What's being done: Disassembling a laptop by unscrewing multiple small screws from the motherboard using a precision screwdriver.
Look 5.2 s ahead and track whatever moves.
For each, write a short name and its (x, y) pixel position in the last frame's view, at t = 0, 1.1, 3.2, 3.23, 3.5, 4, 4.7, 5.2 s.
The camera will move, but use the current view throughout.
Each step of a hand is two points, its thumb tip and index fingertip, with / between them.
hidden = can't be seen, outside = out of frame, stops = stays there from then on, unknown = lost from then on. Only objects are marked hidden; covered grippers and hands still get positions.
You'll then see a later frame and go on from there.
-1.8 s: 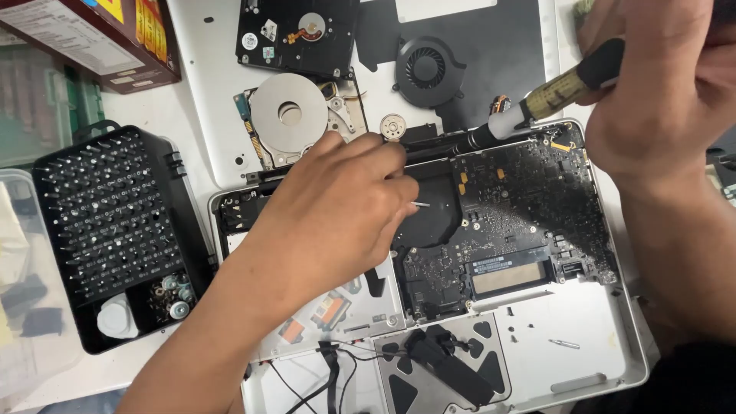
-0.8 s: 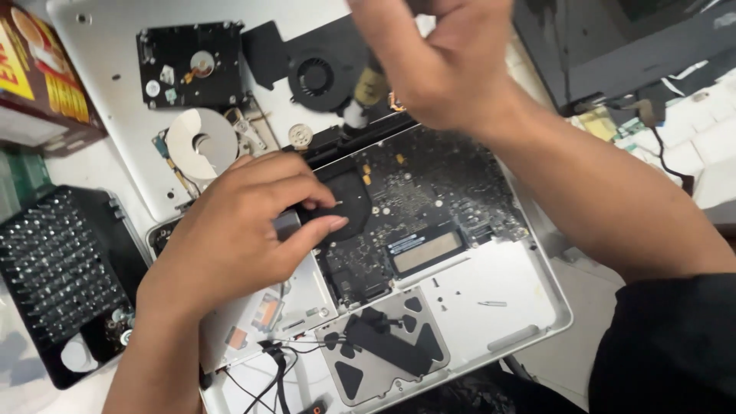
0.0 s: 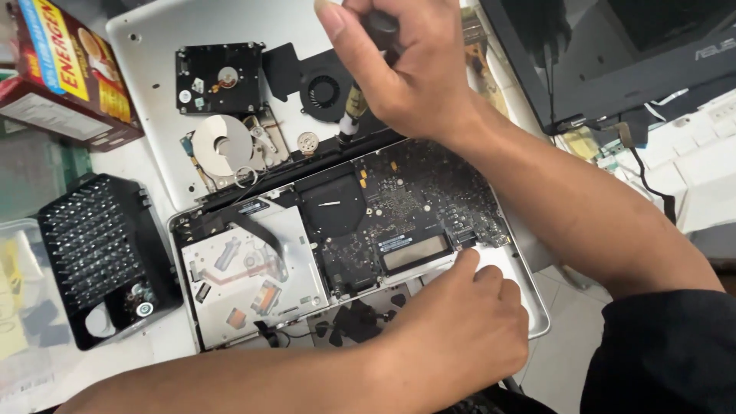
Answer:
precision screwdriver with taped handle: (355, 103) (362, 90) (370, 77) (369, 71) (368, 64) (392, 56) (379, 61) (361, 49)
small silver screwdriver bit: hidden hidden hidden hidden (303, 131) (308, 142) (295, 133) (278, 121)
left hand: (486, 331)/(489, 327) (322, 214)/(324, 238) (364, 212)/(380, 210) (354, 195)/(368, 187) (287, 147)/(308, 137) (280, 156)/(290, 151) (268, 152)/(276, 146) (252, 133)/(253, 141)
right hand: (331, 11)/(352, 53) outside/(378, 31) outside/(415, 31) outside/(415, 31) outside outside outside outside

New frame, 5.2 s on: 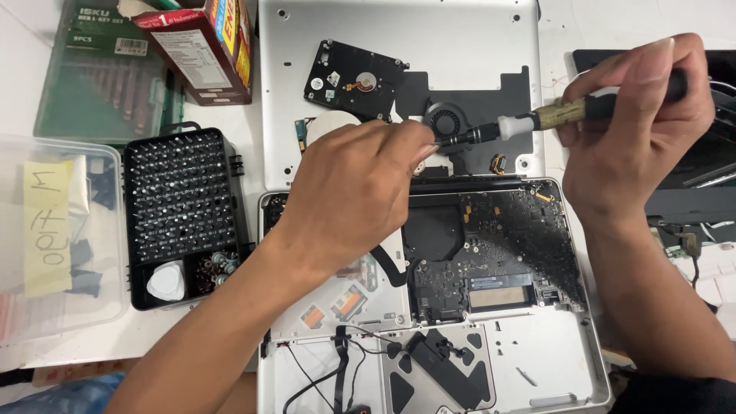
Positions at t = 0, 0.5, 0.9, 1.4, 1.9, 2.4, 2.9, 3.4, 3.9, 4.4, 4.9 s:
precision screwdriver with taped handle: (561, 113) (564, 107) (566, 107) (584, 179) (487, 221) (483, 228) (486, 232) (477, 247) (463, 233) (463, 233) (472, 221)
small silver screwdriver bit: (436, 144) (437, 143) (438, 143) (455, 250) hidden hidden hidden hidden hidden hidden hidden
left hand: (416, 147)/(418, 155) (406, 146)/(431, 137) (425, 147)/(444, 127) (408, 248)/(420, 199) (382, 243)/(423, 257) (392, 248)/(429, 265) (383, 246)/(429, 266) (386, 256)/(428, 260) (449, 244)/(452, 257) (470, 258)/(429, 251) (491, 261)/(457, 223)
right hand: (656, 50)/(615, 84) (655, 47)/(612, 78) (605, 84)/(612, 62) (622, 171)/(614, 185) (501, 224)/(532, 165) (497, 239)/(523, 190) (493, 245)/(531, 198) (495, 285)/(529, 243) (478, 248)/(484, 199) (549, 240)/(491, 203) (529, 187)/(499, 189)

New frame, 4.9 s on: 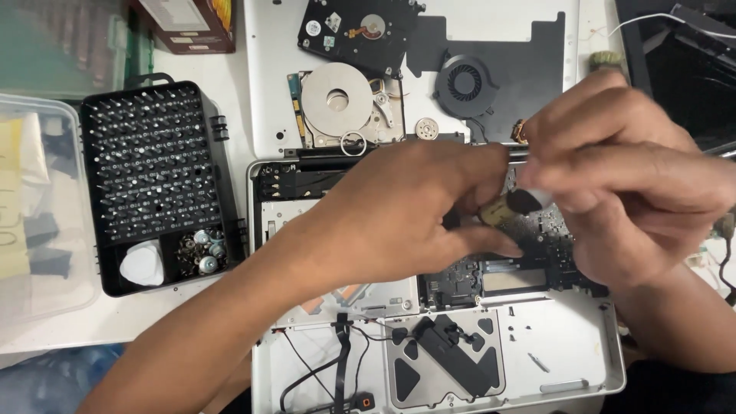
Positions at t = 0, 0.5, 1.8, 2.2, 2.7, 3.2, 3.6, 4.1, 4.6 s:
left hand: (516, 258)/(477, 211) (529, 250)/(553, 145) (531, 268)/(483, 204) (528, 269)/(479, 205) (510, 267)/(541, 198) (505, 255)/(525, 223) (504, 255)/(505, 226) (517, 266)/(449, 241) (488, 236)/(457, 243)
right hand: (574, 175)/(535, 176) (558, 182)/(564, 164) (555, 191)/(543, 168) (558, 192)/(543, 163) (556, 204)/(550, 178) (564, 201)/(540, 166) (560, 198)/(546, 173) (557, 197)/(544, 165) (557, 166)/(597, 151)

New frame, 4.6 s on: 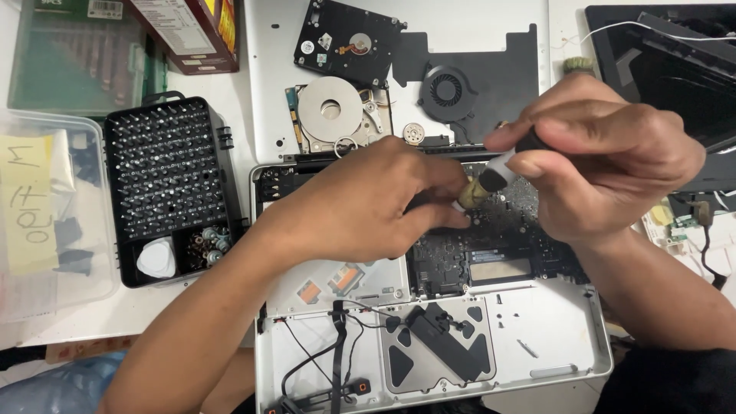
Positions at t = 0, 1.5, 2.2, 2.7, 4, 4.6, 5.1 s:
precision screwdriver with taped handle: (475, 192) (473, 187) (473, 188) (488, 172) (503, 150) (506, 154) (551, 121)
left hand: (464, 221)/(438, 229) (490, 241)/(470, 179) (489, 251)/(453, 199) (442, 231)/(458, 197) (447, 235)/(431, 238) (445, 239)/(431, 246) (442, 247)/(429, 256)
right hand: (516, 153)/(548, 138) (519, 126)/(545, 124) (531, 136)/(553, 129) (556, 101)/(576, 107) (576, 53)/(595, 75) (578, 52)/(593, 77) outside/(628, 28)

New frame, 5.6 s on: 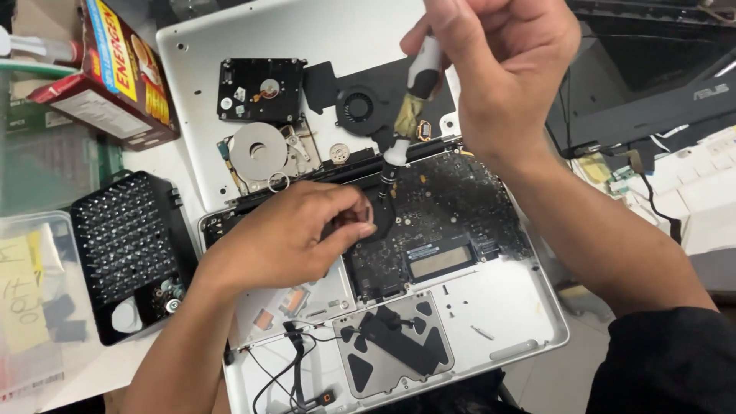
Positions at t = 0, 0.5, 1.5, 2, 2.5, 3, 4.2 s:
precision screwdriver with taped handle: (408, 116) (386, 133) (377, 97) (391, 91) (389, 170) (414, 171) (490, 260)
small silver screwdriver bit: (383, 201) (355, 217) (343, 187) (355, 182) hidden hidden hidden
left hand: (366, 231)/(356, 242) (365, 229)/(357, 236) (351, 211)/(338, 227) (344, 199)/(327, 222) (342, 263)/(313, 263) (329, 275)/(311, 270) (319, 264)/(326, 258)
right hand: outside/(434, 23) (407, 27)/(436, 51) (374, 35)/(413, 8) (390, 22)/(444, 10) (411, 145)/(398, 104) (419, 140)/(416, 126) (473, 251)/(502, 270)

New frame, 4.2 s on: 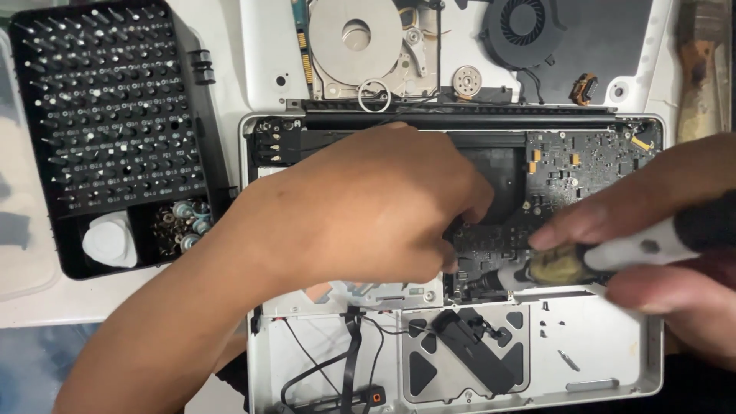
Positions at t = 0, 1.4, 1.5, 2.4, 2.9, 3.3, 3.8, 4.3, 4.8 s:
precision screwdriver with taped handle: (558, 266) (585, 341) (588, 348) (666, 101) (700, 66) (730, 55) (729, 54) (734, 49) outside
left hand: (427, 247)/(435, 239) (415, 242)/(414, 243) (408, 229)/(410, 246) (448, 248)/(455, 233) (473, 178)/(486, 127) (470, 163)/(481, 130) (472, 161)/(475, 136) (478, 169)/(478, 135) (488, 174)/(488, 123)
right hand: (541, 249)/(568, 280) (662, 412)/(617, 362) (645, 386)/(584, 344) outside outside outside outside outside outside

